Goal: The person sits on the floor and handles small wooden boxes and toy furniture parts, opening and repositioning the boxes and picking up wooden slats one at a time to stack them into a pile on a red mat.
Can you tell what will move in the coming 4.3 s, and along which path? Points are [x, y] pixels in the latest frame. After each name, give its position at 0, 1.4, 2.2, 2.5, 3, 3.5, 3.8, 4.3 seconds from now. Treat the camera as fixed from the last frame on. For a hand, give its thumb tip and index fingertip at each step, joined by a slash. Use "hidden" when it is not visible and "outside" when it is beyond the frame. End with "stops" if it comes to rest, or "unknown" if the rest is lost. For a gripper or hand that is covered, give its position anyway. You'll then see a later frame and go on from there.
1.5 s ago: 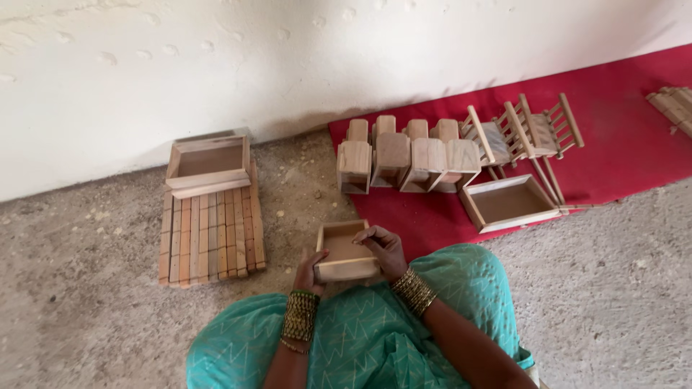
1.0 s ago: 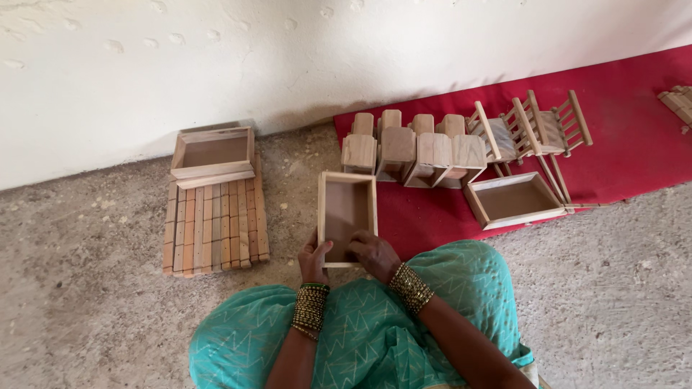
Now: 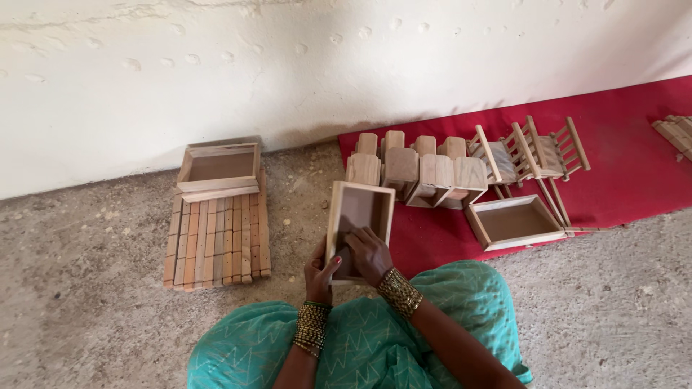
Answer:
shallow wooden box: [360, 229] [417, 226] [518, 212] [518, 216] [517, 223] stops
left hand: [339, 258]/[328, 234] [317, 254]/[325, 240] [318, 248]/[321, 241] [321, 252]/[325, 245] [325, 255]/[327, 247] [324, 256]/[326, 247] [325, 255]/[328, 246] [311, 240]/[305, 232]
right hand: [355, 240]/[350, 236] [419, 261]/[422, 254] [489, 218]/[491, 214] [486, 221]/[488, 219] [480, 220]/[482, 222] [472, 219]/[482, 223] [469, 223]/[481, 225] [462, 210]/[464, 216]

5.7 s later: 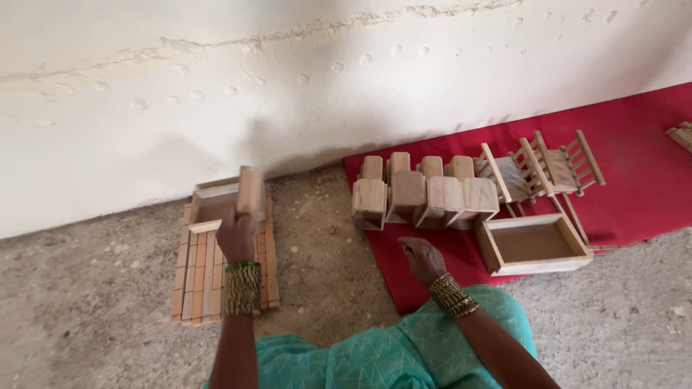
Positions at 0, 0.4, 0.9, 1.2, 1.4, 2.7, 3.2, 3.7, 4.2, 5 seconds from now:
shallow wooden box: [250, 197] [368, 292] [362, 295] [373, 291] [377, 290] [378, 305] [364, 316] [384, 289] [362, 310] [364, 299]
left hand: [244, 208]/[244, 212] [316, 295]/[331, 296] [334, 289]/[335, 289] [355, 295]/[335, 273] [348, 293]/[334, 273] [369, 318]/[348, 287] [377, 333]/[371, 305] [374, 325]/[357, 301] [320, 305]/[326, 290] [341, 306]/[333, 281]
right hand: [407, 251]/[401, 240] [415, 281]/[414, 274] [401, 291]/[401, 283] [385, 283]/[385, 275] [364, 313]/[363, 306] [385, 299]/[382, 294] [407, 298]/[404, 292] [415, 286]/[410, 281] [396, 295]/[391, 295] [375, 290]/[369, 287]

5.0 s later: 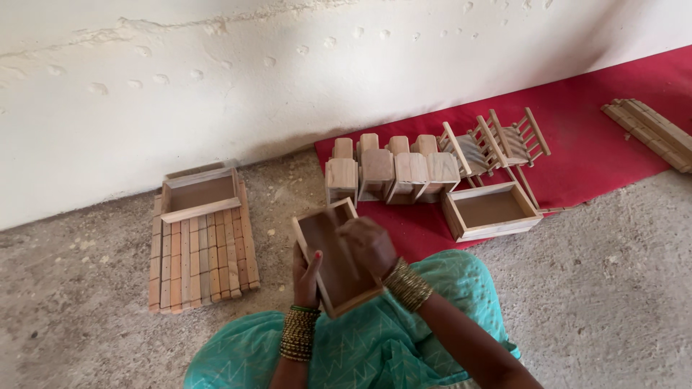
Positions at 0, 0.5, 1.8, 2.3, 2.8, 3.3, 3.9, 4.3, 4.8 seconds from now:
shallow wooden box: [338, 257] [319, 258] [501, 205] [495, 204] [494, 208] [499, 204] stops
shallow wooden box: [201, 194] [201, 194] [201, 194] [201, 194] [201, 194] [201, 194] [217, 163] [226, 171] [296, 212]
left hand: [317, 252]/[308, 233] [299, 252]/[292, 239] [305, 255]/[306, 248] [308, 257]/[306, 252] [307, 259]/[304, 253] [262, 240]/[247, 232] [246, 181]/[238, 170] [244, 185]/[233, 195] [244, 219]/[261, 224]
right hand: [347, 233]/[341, 230] [326, 245]/[325, 240] [472, 204]/[477, 199] [459, 210]/[465, 212] [455, 207]/[462, 208] [414, 212]/[407, 208] [378, 211]/[372, 209] [382, 214]/[377, 211] [391, 226]/[386, 223]

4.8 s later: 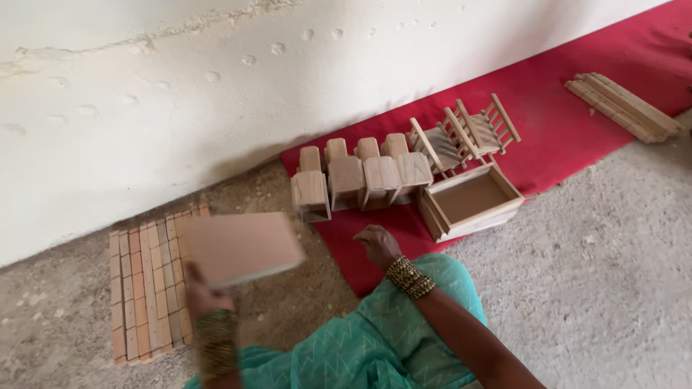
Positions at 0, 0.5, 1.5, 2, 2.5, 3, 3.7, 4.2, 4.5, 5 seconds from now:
shallow wooden box: [242, 249] [319, 281] [304, 294] [308, 295] [311, 290] [314, 295] [325, 305] [315, 304] [307, 296] [295, 298]
left hand: [181, 261]/[207, 261] [279, 285]/[292, 283] [291, 295]/[283, 286] [297, 297]/[280, 281] [297, 296]/[278, 277] [303, 307]/[285, 277] [306, 310]/[290, 287] [320, 309]/[304, 285] [309, 299]/[290, 282] [290, 306]/[273, 284]
right hand: [363, 241]/[357, 238] [349, 268]/[344, 263] [341, 265]/[338, 260] [336, 260]/[339, 254] [340, 261]/[343, 258] [344, 260]/[346, 256] [355, 262]/[353, 260] [350, 267]/[346, 259] [314, 273]/[308, 265] [321, 266]/[314, 259]

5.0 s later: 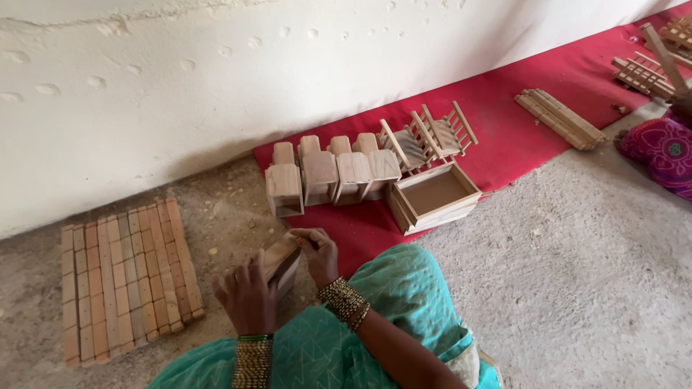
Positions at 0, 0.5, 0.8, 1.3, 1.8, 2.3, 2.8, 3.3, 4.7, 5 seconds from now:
shallow wooden box: [277, 263] [286, 271] [289, 270] [274, 264] [273, 266] [309, 251] [444, 186] stops
left hand: [269, 279]/[253, 256] [290, 285]/[266, 264] [309, 300]/[287, 281] [233, 275]/[235, 272] [229, 279]/[222, 267] [248, 276]/[251, 258] [236, 276]/[232, 261] [244, 272]/[237, 259] [212, 288]/[182, 284] [206, 276]/[182, 274]
right hand: [299, 241]/[293, 234] [309, 248]/[302, 244] [324, 222]/[313, 228] [340, 211]/[335, 224] [258, 339]/[266, 318] [294, 309]/[293, 302] [407, 208]/[416, 207] [418, 214]/[426, 209] [341, 207]/[346, 208] [318, 232]/[327, 234]

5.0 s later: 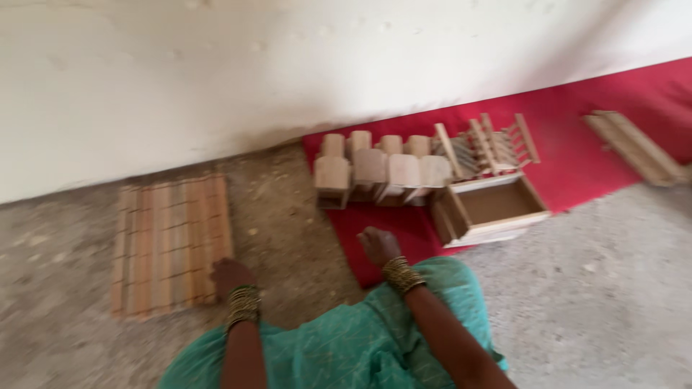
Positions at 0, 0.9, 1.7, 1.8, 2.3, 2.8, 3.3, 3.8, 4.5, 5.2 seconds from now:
notched wooden slat: [227, 232] [219, 230] [319, 251] [318, 251] [301, 262] [283, 268] [360, 244] [397, 227] [410, 234] [378, 212]
left hand: [239, 261]/[216, 256] [207, 241]/[197, 247] [277, 250]/[273, 226] [273, 254]/[272, 222] [265, 245]/[264, 241] [216, 252]/[216, 249] [270, 230]/[267, 225] [231, 268]/[209, 264] [233, 263]/[211, 264] [226, 253]/[209, 257]
right hand: [357, 234]/[366, 238] [357, 245]/[363, 249] [292, 224]/[286, 227] [278, 229]/[279, 226] [325, 235]/[319, 244] [326, 244]/[333, 263] [336, 255]/[350, 241] [364, 227]/[385, 225] [382, 237]/[401, 235] [349, 217]/[364, 204]

